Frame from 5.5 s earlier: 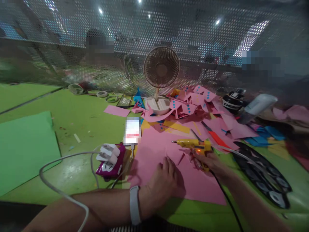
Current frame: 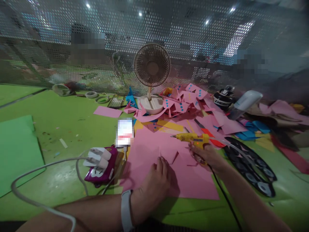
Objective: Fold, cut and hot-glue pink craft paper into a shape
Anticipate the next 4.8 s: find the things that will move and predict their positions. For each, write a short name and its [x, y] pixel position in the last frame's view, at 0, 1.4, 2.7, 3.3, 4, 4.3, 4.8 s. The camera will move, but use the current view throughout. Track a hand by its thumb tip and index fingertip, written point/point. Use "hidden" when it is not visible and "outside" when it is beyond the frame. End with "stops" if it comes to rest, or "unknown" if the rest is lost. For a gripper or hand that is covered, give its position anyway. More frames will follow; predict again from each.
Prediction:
yellow hot glue gun: [197, 139] [187, 149] [186, 149] [182, 150] [241, 159] [252, 161] [258, 161]
left hand: [165, 177]/[168, 164] [185, 194]/[174, 165] [184, 194]/[174, 165] [184, 194]/[174, 166] [179, 188]/[174, 165] [176, 183]/[173, 164] [176, 184]/[173, 164]
right hand: [189, 145]/[191, 150] [180, 157]/[179, 156] [179, 156]/[175, 152] [177, 158]/[172, 152] [236, 164]/[236, 158] [248, 166]/[244, 155] [249, 162]/[255, 152]

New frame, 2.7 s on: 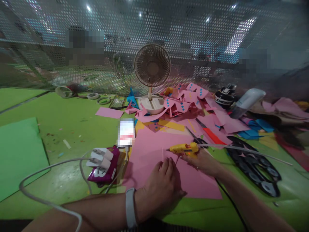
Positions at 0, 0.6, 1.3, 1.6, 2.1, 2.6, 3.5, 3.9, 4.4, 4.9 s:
yellow hot glue gun: [188, 149] [184, 150] [242, 157] [253, 160] [260, 159] [252, 160] [254, 164] stops
left hand: [187, 193]/[176, 165] [186, 193]/[176, 166] [181, 187]/[175, 165] [178, 183]/[175, 163] [178, 184]/[175, 163] [183, 189]/[175, 165] [186, 193]/[176, 166] [185, 192]/[176, 164] [176, 153]/[177, 153] [176, 152]/[177, 155]
right hand: [180, 156]/[177, 152] [178, 157]/[174, 152] [238, 164]/[239, 157] [251, 166]/[247, 154] [252, 162]/[258, 151] [251, 156]/[249, 151] [164, 137]/[165, 128] [178, 127]/[174, 128] [177, 146]/[176, 144] [177, 149]/[173, 149]

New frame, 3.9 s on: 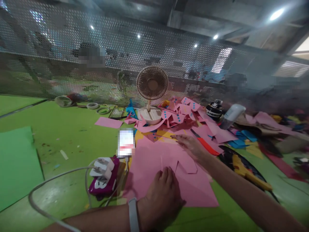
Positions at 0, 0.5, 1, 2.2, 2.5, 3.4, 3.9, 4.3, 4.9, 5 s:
tiny yellow paper dot: hidden hidden [174, 158] [176, 160] [179, 154] [165, 160] stops
left hand: [186, 202]/[176, 174] [177, 160]/[177, 161] [176, 160]/[177, 163] [176, 162]/[177, 164] [178, 172]/[180, 173] [171, 186]/[170, 180] stops
right hand: [177, 136]/[173, 137] [178, 154]/[176, 153] [177, 157]/[174, 157] [177, 159]/[177, 161] [179, 155]/[180, 156] [166, 161]/[167, 160] stops

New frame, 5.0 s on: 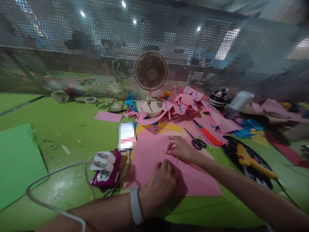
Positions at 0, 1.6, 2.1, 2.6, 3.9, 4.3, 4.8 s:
yellow hot glue gun: [250, 160] [248, 159] [246, 159] [263, 151] [190, 157] stops
right hand: [168, 152]/[168, 151] [259, 171]/[252, 158] [255, 168]/[248, 154] [247, 154]/[245, 153] [185, 164]/[180, 162] stops

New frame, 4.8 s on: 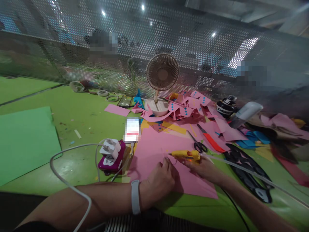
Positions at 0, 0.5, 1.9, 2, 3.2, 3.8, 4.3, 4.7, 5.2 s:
yellow hot glue gun: [190, 155] [189, 156] [189, 154] [189, 154] [196, 149] [251, 159] [244, 161] [248, 164] [248, 164]
left hand: [171, 176]/[173, 166] [171, 176]/[173, 166] [172, 176]/[173, 165] [172, 175]/[174, 165] [170, 175]/[172, 166] [166, 168]/[171, 163] [167, 171]/[169, 165] [169, 173]/[170, 165] [169, 175]/[169, 165]
right hand: [184, 162]/[179, 162] [187, 167]/[178, 162] [189, 167]/[177, 162] [188, 166]/[178, 162] [190, 153]/[195, 163] [246, 163]/[248, 159] [250, 164]/[247, 162] [181, 142]/[182, 130] [162, 139]/[166, 130]

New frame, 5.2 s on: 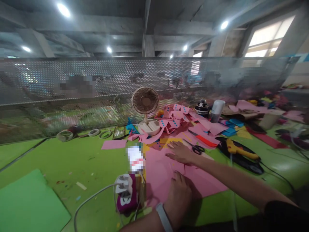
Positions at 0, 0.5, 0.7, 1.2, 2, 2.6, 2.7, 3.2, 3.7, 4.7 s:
left hand: [186, 188]/[183, 178] [185, 187]/[182, 183] [184, 188]/[182, 186] [185, 189]/[184, 188] [177, 161]/[175, 155] [178, 158]/[178, 161] [177, 161]/[178, 165] [174, 163]/[176, 165] [175, 164]/[177, 168] [167, 151]/[166, 156]
right hand: [166, 155]/[167, 146] [174, 140]/[169, 142] [170, 147]/[168, 142] [169, 152]/[165, 145] [178, 157]/[170, 146] [179, 151]/[172, 149] [175, 146]/[174, 147] [164, 146]/[163, 145] [165, 146]/[163, 147] [167, 153]/[167, 154]

